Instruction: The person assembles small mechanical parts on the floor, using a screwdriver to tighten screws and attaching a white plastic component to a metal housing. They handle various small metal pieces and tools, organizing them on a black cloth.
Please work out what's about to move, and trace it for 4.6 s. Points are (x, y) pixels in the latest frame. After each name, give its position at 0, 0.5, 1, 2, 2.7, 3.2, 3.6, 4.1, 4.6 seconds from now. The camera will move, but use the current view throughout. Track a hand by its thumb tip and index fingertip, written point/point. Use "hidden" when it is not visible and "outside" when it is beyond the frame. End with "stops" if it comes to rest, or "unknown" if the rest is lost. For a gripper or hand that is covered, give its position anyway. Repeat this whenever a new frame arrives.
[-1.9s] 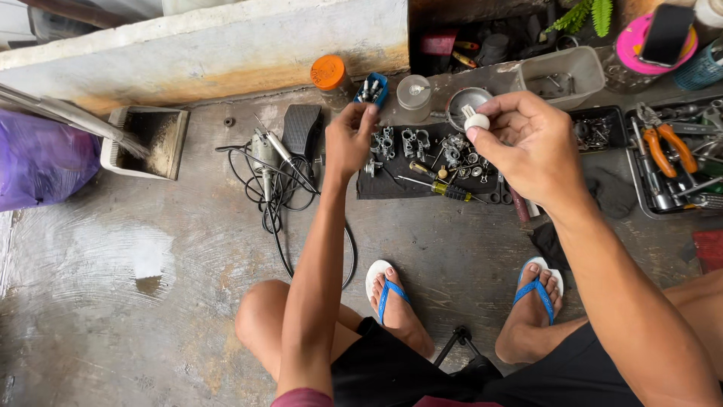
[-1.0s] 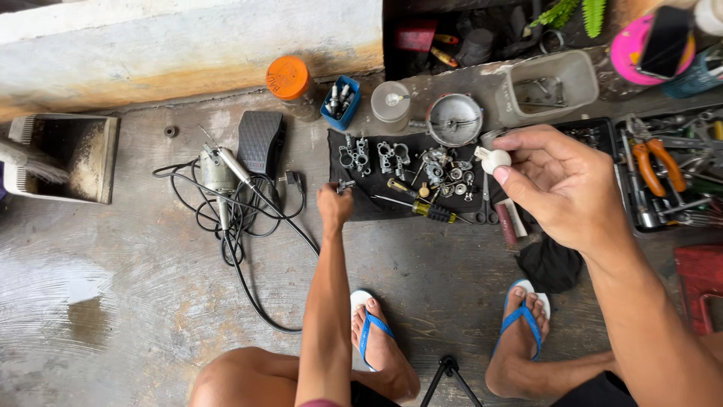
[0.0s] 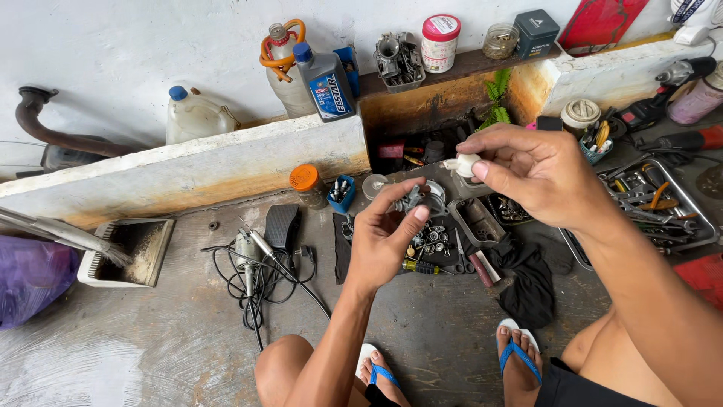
white plastic float: (465, 165) (463, 165) (458, 168) (456, 173) (458, 176) (461, 183) (468, 183) (465, 184) (463, 188)
grey metal carburetor housing: (413, 200) (449, 192) (449, 192) (444, 194) (439, 190) (437, 193) (439, 199) (444, 207) (439, 203)
left hand: (424, 210)/(422, 184) (440, 196)/(447, 172) (437, 195)/(442, 176) (436, 193)/(441, 174) (438, 195)/(440, 175) (438, 199)/(440, 178) (440, 203)/(441, 185) (435, 201)/(446, 187) (444, 206)/(445, 187)
right hand: (475, 172)/(464, 149) (472, 173)/(462, 149) (467, 176)/(459, 153) (462, 180)/(457, 161) (462, 187)/(457, 165) (458, 195)/(446, 172) (454, 189)/(450, 183) stops

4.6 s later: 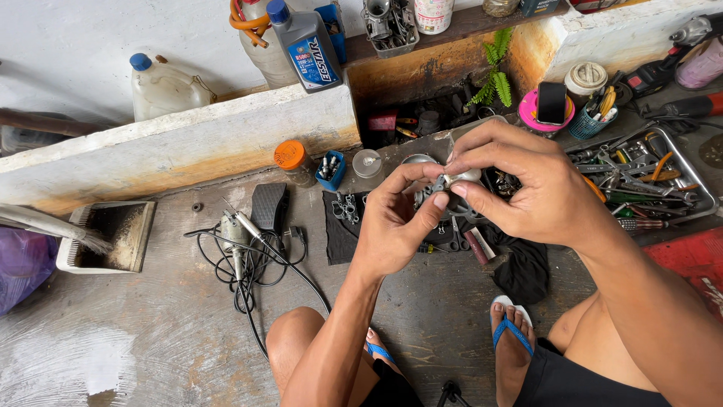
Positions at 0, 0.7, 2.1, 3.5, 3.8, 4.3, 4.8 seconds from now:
white plastic float: (465, 175) (454, 181) (478, 183) (454, 191) (446, 171) (446, 227) (441, 232)
grey metal carburetor housing: (436, 191) (423, 192) (417, 201) (408, 195) (366, 191) (376, 211) (378, 218)
left hand: (443, 195)/(443, 173) (439, 189)/(436, 181) (442, 221)/(420, 192) (423, 202)/(412, 185) (375, 194)/(370, 187) (381, 210)/(375, 207) (384, 216)/(381, 214)
right hand: (457, 182)/(448, 171) (446, 190)/(454, 176) (454, 188)/(447, 179) (429, 188)/(432, 181) (430, 177)/(429, 173) (438, 229)/(438, 225) (432, 237)/(432, 235)

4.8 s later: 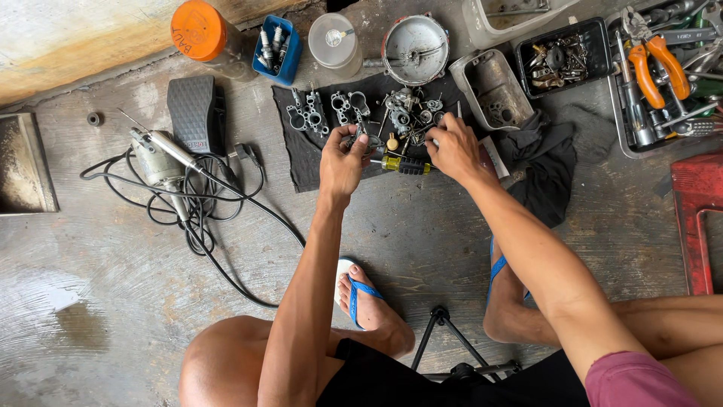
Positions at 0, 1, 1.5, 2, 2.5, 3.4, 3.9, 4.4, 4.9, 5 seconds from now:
white plastic float: (441, 140) (425, 151) stops
second grey metal housing: (400, 115) (400, 115) (400, 115) (404, 105) (437, 104) (451, 98) stops
right hand: (429, 144)/(430, 141) (443, 120)/(444, 117) (423, 115)/(414, 114) (408, 117)/(419, 114) (442, 107)/(455, 101) (431, 118)/(414, 110) (434, 121)/(432, 117) (427, 150)/(425, 148) (422, 127)/(420, 127) (420, 130)/(420, 127)

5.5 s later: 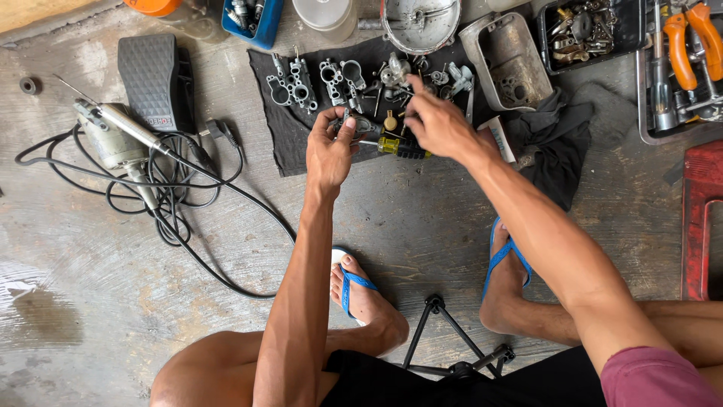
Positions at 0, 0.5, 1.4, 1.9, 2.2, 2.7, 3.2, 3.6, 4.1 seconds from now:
grey metal carburetor housing: (345, 123) (349, 123) (352, 122) (351, 124) (350, 124) (350, 123) (350, 121) (349, 117) (334, 186)
left hand: (351, 119)/(349, 114) (351, 119)/(350, 112) (355, 118)/(353, 114) (355, 121)/(353, 116) (354, 119)/(352, 114) (355, 120)/(353, 115) (355, 118)/(353, 112) (353, 114)/(350, 105) (356, 203)/(352, 165)
right hand: (407, 122)/(417, 119) (422, 131)/(418, 115) (440, 90)/(438, 90) (430, 89)/(425, 80) (439, 96)/(444, 93) (440, 104)/(443, 93) (431, 106)/(446, 101) (441, 80)/(441, 75) (624, 120)/(633, 86)

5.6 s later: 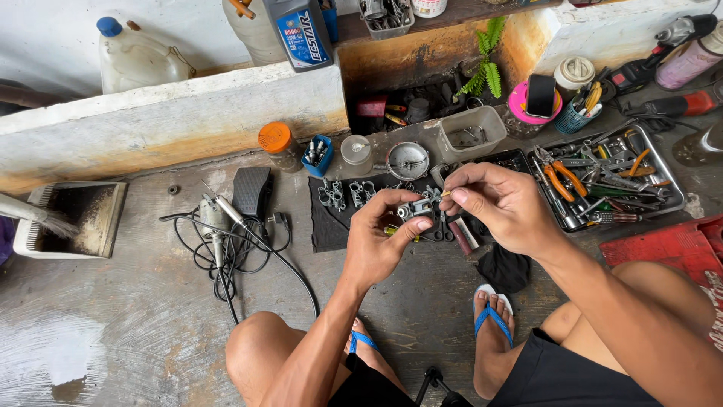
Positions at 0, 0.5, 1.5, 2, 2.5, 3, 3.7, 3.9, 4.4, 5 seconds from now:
grey metal carburetor housing: (419, 208) (412, 212) (379, 208) (394, 195) (407, 199) (413, 215) (418, 218) stops
small brass pin: (445, 193) (443, 201) (435, 200) (450, 195) (451, 188) (438, 207) (434, 213) stops
left hand: (432, 222)/(419, 197) (428, 217)/(420, 197) (406, 196)/(403, 193) (411, 209)/(396, 175) (416, 220)/(398, 180) (430, 227)/(417, 201) (430, 223)/(421, 204) stops
right hand: (457, 196)/(450, 194) (454, 198)/(447, 196) (446, 201)/(438, 199) (456, 189)/(450, 184) (456, 193)/(451, 178) (447, 212)/(444, 205) (440, 213)/(437, 208) stops

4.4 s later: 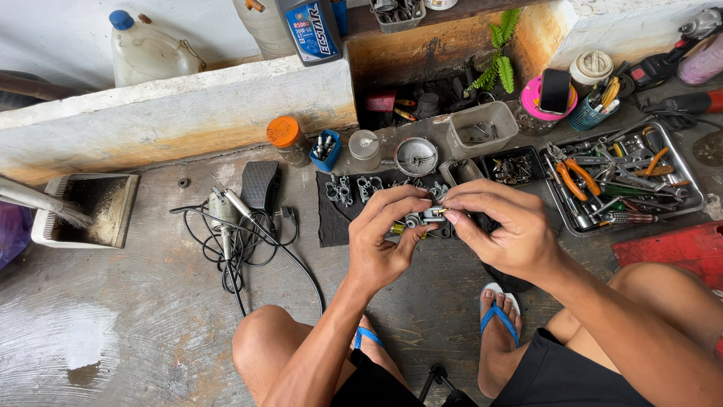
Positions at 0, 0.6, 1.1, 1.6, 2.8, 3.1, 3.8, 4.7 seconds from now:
grey metal carburetor housing: (425, 216) (425, 216) (424, 218) (424, 217) (422, 207) (378, 188) (406, 217) hidden
small brass pin: (442, 210) (442, 210) (442, 211) (442, 213) (446, 202) (481, 172) (469, 155) (478, 165)
left hand: (434, 219)/(429, 203) (435, 221)/(430, 203) (435, 221)/(430, 205) (434, 222)/(431, 206) (432, 224)/(416, 189) (385, 204)/(372, 176) (410, 216)/(403, 219) (451, 207)/(438, 182)
right hand: (452, 207)/(446, 206) (450, 206)/(444, 207) (451, 210)/(446, 207) (449, 211)/(448, 210) (458, 201)/(454, 198) (489, 174)/(492, 171) (475, 156)/(475, 152) (483, 164)/(484, 164)

